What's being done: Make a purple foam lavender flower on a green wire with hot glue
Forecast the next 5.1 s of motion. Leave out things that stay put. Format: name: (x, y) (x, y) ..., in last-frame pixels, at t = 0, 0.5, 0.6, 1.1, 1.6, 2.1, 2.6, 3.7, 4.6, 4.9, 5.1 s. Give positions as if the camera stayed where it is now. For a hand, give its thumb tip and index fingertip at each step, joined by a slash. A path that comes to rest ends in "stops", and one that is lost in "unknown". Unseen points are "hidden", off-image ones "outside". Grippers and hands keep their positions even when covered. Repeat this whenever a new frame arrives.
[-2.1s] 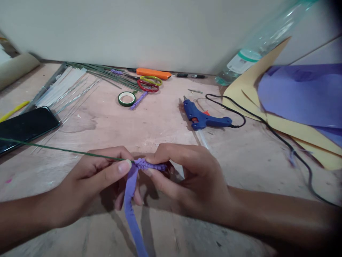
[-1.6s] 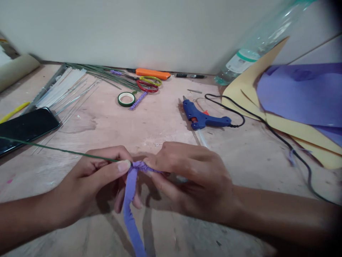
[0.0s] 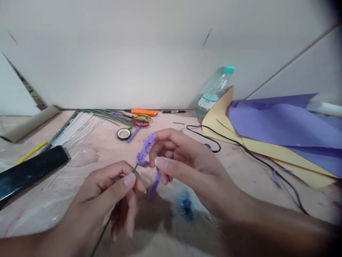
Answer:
purple foam lavender flower on green wire: (141, 161) (144, 173) (145, 173) (145, 173) (147, 172) (146, 172) (145, 174) (146, 175) (145, 177) (144, 175) (141, 173)
left hand: (140, 171)/(139, 194) (145, 189)/(145, 210) (145, 187)/(145, 208) (144, 185)/(146, 210) (146, 189)/(148, 212) (145, 187)/(147, 209) (146, 187)/(147, 209) (145, 189)/(146, 211) (145, 191)/(147, 213) (145, 186)/(145, 207) (140, 185)/(140, 206)
right hand: (153, 157)/(145, 145) (151, 152)/(144, 147) (148, 152)/(144, 153) (152, 153)/(143, 141) (141, 175)/(135, 151) (145, 173)/(139, 150) (148, 171)/(139, 152) (147, 174)/(138, 165) (150, 172)/(133, 163) (154, 167)/(141, 145) (153, 161)/(143, 144)

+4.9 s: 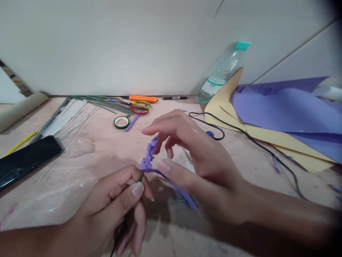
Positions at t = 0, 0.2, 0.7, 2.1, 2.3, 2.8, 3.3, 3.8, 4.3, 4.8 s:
purple foam lavender flower on green wire: (145, 166) (142, 164) (143, 159) (139, 169) stops
blue hot glue gun: (207, 134) (207, 134) (207, 134) (194, 153) (199, 161) (172, 173) (170, 173) stops
left hand: (147, 179)/(147, 200) (142, 178)/(142, 199) (135, 166)/(125, 183) (132, 202)/(142, 188) (134, 205)/(143, 190) (133, 211)/(140, 198) (128, 212)/(138, 202) (130, 215)/(136, 212) (133, 221)/(139, 209) (134, 233)/(142, 212)
right hand: (157, 159)/(142, 134) (156, 151)/(144, 132) (158, 185)/(169, 210) (190, 158)/(188, 158) (190, 166)/(183, 161) (169, 179)/(167, 174) (169, 179)/(168, 175) (169, 178)/(170, 176) stops

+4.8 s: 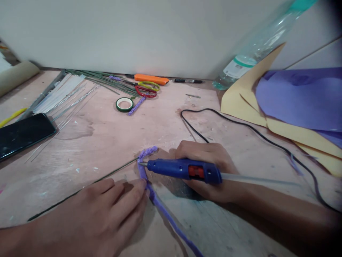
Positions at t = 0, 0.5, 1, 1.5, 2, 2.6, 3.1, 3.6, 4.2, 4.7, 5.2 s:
purple foam lavender flower on green wire: (141, 157) (141, 157) (141, 157) (141, 157) (141, 157) (141, 157) (141, 157) (148, 134) (145, 148) (143, 150) (143, 152)
blue hot glue gun: (185, 170) (186, 171) (186, 173) (187, 173) (186, 175) (240, 153) (202, 130) (209, 134) stops
left hand: (134, 224)/(143, 202) (129, 224)/(140, 210) (122, 218)/(149, 209) (124, 215)/(150, 208) (129, 218)/(150, 208) (127, 220)/(152, 207) (127, 216)/(153, 204) (113, 232)/(111, 244) (132, 173)/(140, 162) (132, 174)/(141, 167) (133, 175)/(144, 165)
right hand: (178, 173)/(178, 170) (180, 175)/(180, 171) (181, 177)/(182, 173) (182, 177)/(186, 174) (181, 177)/(188, 174) (217, 159)/(197, 148) (198, 133)/(184, 123) (151, 139)/(150, 139) (148, 142)/(150, 163) (147, 147)/(150, 164) (145, 152)/(149, 162)

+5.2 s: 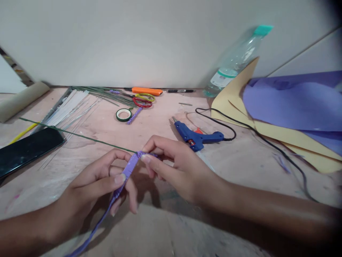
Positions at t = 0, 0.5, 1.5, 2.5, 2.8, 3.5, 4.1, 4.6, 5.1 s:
purple foam lavender flower on green wire: (138, 155) (140, 159) (136, 167) (136, 166) (135, 167) stops
left hand: (131, 173)/(140, 167) (134, 177)/(144, 170) (121, 159)/(130, 202) (135, 184)/(132, 204) (133, 185)/(133, 203) (129, 162)/(135, 183) (130, 169)/(136, 179) (132, 165)/(136, 184) (132, 164)/(137, 181)
right hand: (141, 156)/(144, 164) (144, 161)/(145, 169) (142, 170)/(141, 173) (142, 168)/(141, 177) (141, 170)/(141, 176) (142, 166)/(146, 185) (141, 168)/(142, 180) (141, 172)/(142, 181) (141, 167)/(148, 188)

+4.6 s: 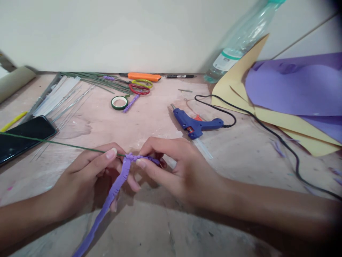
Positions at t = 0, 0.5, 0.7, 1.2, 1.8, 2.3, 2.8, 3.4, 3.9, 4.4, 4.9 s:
left hand: (128, 153)/(133, 172) (128, 152)/(134, 169) (127, 152)/(133, 169) (128, 153)/(134, 168) (127, 154)/(133, 168) (126, 153)/(133, 166) (126, 153)/(132, 168) (127, 156)/(130, 171) (131, 162)/(134, 166) (133, 168)/(136, 169) (135, 165)/(130, 170)
right hand: (138, 160)/(139, 169) (138, 155)/(145, 176) (137, 156)/(145, 175) (138, 160)/(139, 167) (140, 160)/(140, 166) (138, 155)/(142, 169) (139, 158)/(140, 166) (139, 162)/(144, 172) (137, 159)/(142, 174) (137, 159)/(143, 171) (135, 166)/(142, 176)

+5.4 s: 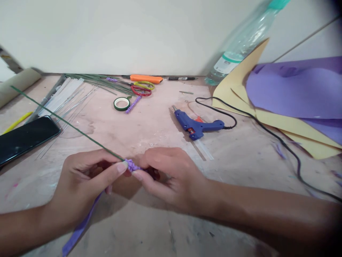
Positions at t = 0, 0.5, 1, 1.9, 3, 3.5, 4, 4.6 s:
purple foam lavender flower on green wire: (130, 164) (139, 150) (141, 146) (144, 156) stops
blue hot glue gun: (192, 126) (192, 126) (192, 126) (194, 141) (198, 148) (184, 126) (184, 146) (184, 170)
left hand: (130, 166)/(126, 175) (123, 159)/(126, 178) (127, 182)/(142, 173) (138, 189)/(147, 181) (126, 176)/(142, 170) (127, 178)/(145, 176) (125, 179)/(143, 175) (126, 177)/(144, 171)
right hand: (134, 170)/(144, 182) (144, 146)/(159, 160) (197, 117)/(190, 116) (184, 148)/(184, 146) (184, 152)/(187, 150) (177, 133)/(194, 138) unknown

